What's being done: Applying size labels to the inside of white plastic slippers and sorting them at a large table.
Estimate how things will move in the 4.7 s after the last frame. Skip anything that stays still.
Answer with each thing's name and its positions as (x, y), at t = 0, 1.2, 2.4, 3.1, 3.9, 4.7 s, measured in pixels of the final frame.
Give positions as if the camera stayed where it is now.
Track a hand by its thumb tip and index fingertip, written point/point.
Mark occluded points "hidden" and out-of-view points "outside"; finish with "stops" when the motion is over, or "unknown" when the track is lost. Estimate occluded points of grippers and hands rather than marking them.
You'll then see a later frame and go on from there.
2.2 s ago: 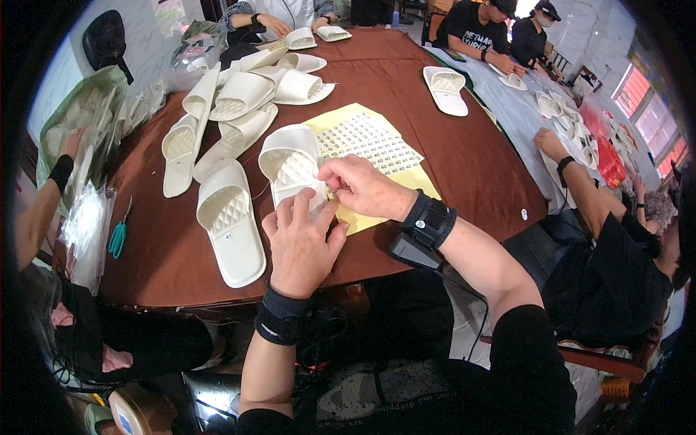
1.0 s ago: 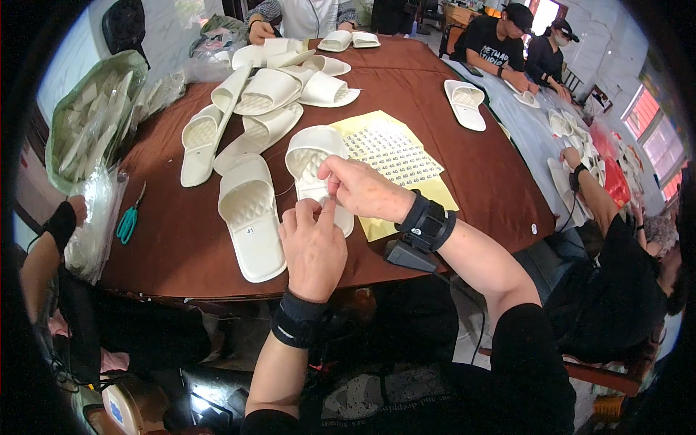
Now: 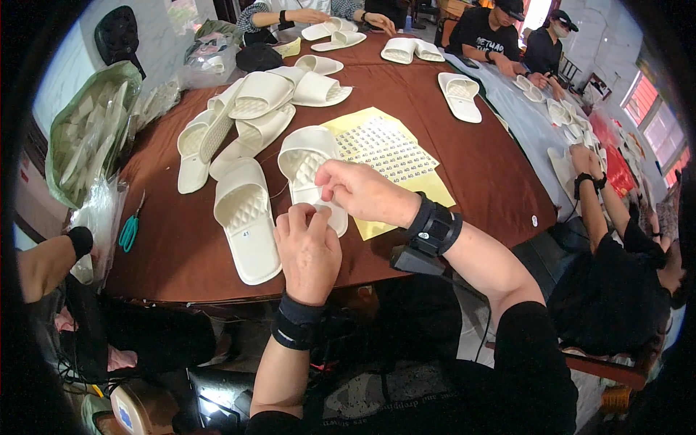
white plastic slipper: (246, 221) (246, 221) (246, 221) (375, 150) (446, 113) (446, 113)
white plastic slipper: (310, 174) (311, 195) (308, 159) (413, 96) (488, 120) (488, 120)
white slipper, size 40: (195, 152) (195, 152) (195, 152) (195, 152) (195, 152) (202, 128)
left hand: (320, 227)/(326, 211) (215, 236)/(215, 230) (215, 235)/(216, 231) (216, 238)/(216, 234) (217, 237)/(218, 232) (211, 145)/(199, 137)
right hand: (338, 186)/(325, 178) (292, 186)/(275, 176) (267, 184)/(273, 184) (389, 123)/(397, 130) (418, 120)/(420, 119) (385, 153)/(380, 148)

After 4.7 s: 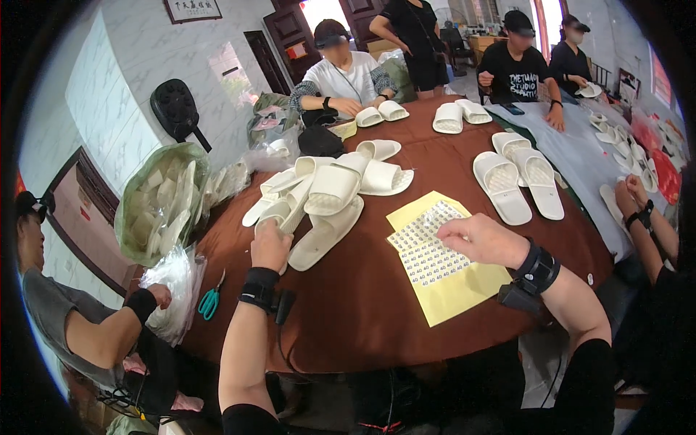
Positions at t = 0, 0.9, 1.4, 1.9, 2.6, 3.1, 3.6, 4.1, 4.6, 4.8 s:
white slipper, size 40: (277, 217) (229, 159) (258, 175) (359, 282) (361, 290) (373, 295) (385, 301) (385, 303) (389, 295) (389, 295)
white slipper, size 38: (296, 196) (296, 196) (307, 217) (318, 252) (322, 264) (320, 287) (331, 298) (333, 304) (330, 295) (330, 295)
left hand: (287, 234)/(275, 225) (203, 197)/(199, 190) (218, 242)/(207, 230) (312, 335)/(318, 312) (290, 277)/(278, 260) (295, 307)/(301, 302) (317, 339)/(310, 316) (351, 362)/(336, 337) (382, 361)/(378, 332) (390, 357)/(381, 329)
right hand: (446, 243)/(442, 237) (437, 244)/(434, 241) (441, 235)/(435, 234) (441, 240)/(435, 236) (439, 249)/(432, 247) (436, 265)/(426, 257) (424, 270)/(407, 252) (421, 284)/(405, 262) (436, 305)/(426, 278) (436, 300)/(429, 279)

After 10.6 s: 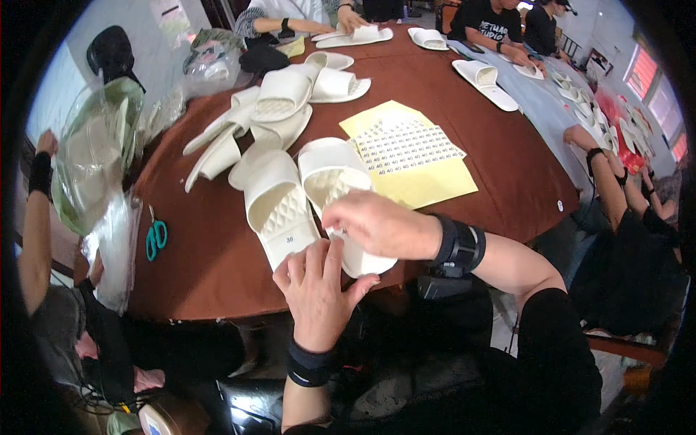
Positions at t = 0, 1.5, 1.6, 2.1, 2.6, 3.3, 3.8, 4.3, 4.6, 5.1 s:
white slipper, size 40: (339, 194) (358, 208) (364, 209) (465, 199) (521, 19) (533, 110) stops
white slipper, size 38: (278, 209) (278, 209) (278, 209) (309, 316) (444, 66) (494, 70) stops
left hand: (380, 279)/(337, 242) (254, 251)/(254, 245) (252, 251)/(253, 245) (249, 248)/(251, 240) (250, 248)/(251, 243) (34, 189)/(36, 163) unknown
right hand: (343, 225)/(332, 222) (344, 173)/(328, 156) (342, 168)/(322, 149) (355, 87)/(318, 53) (521, 17)/outside (460, 155)/(458, 133) (469, 175)/(466, 158) unknown

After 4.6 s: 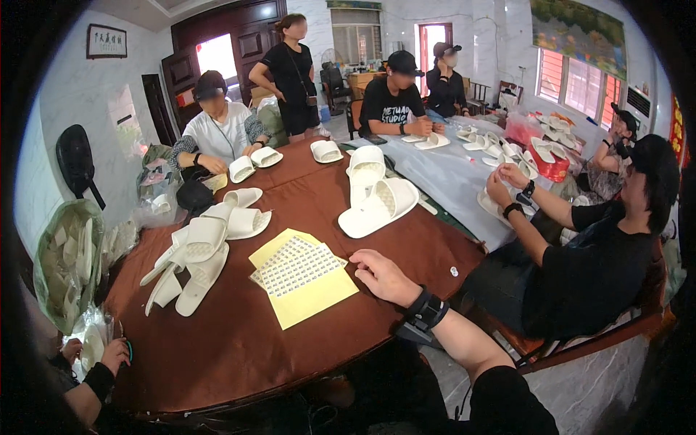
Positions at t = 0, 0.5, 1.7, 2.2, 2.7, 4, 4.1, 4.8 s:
white slipper, size 40: (163, 289) (163, 289) (166, 286) (157, 286) (170, 326) (238, 340) (236, 347) (224, 348)
white slipper, size 38: (165, 259) (165, 259) (165, 259) (172, 249) (194, 259) (325, 260) (326, 263) (282, 296)
left hand: (111, 421)/(83, 394) (150, 273)/(140, 251) (153, 308)/(153, 273) (139, 292)/(140, 284) (149, 340)/(150, 325) (169, 355)/(179, 344) (164, 353)/(174, 343) (166, 303)/(176, 302)
right hand: (359, 271)/(355, 259) (366, 268)/(362, 257) (363, 274)/(357, 263) (361, 274)/(356, 264) (357, 263)/(350, 254) (372, 229)/(361, 233) (376, 224)/(364, 228) (273, 237)/(270, 243)

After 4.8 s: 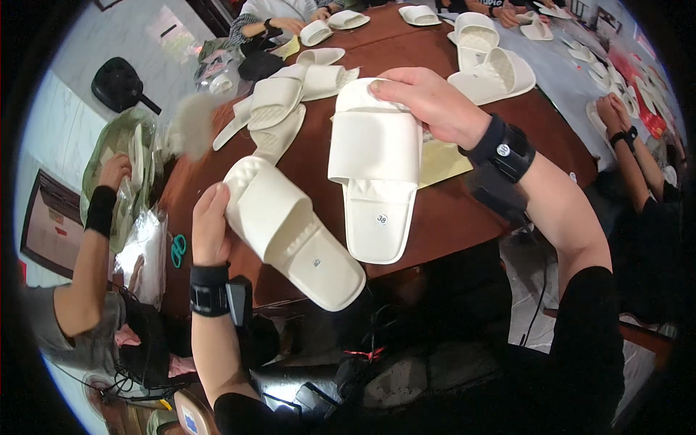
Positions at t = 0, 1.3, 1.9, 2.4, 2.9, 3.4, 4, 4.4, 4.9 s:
white slipper, size 40: (291, 232) (273, 229) stops
white slipper, size 38: (376, 165) (339, 198) stops
left hand: (221, 185)/(234, 182) (352, 254)/(350, 236) (357, 248)/(352, 233) unknown
right hand: (371, 87)/(363, 98) (367, 201)/(352, 193) (363, 200)/(348, 193) (358, 199)/(346, 193) (360, 201)/(347, 192) (362, 199)/(349, 190) (365, 205)/(350, 200) (359, 206)/(350, 196) (359, 211)/(349, 204)

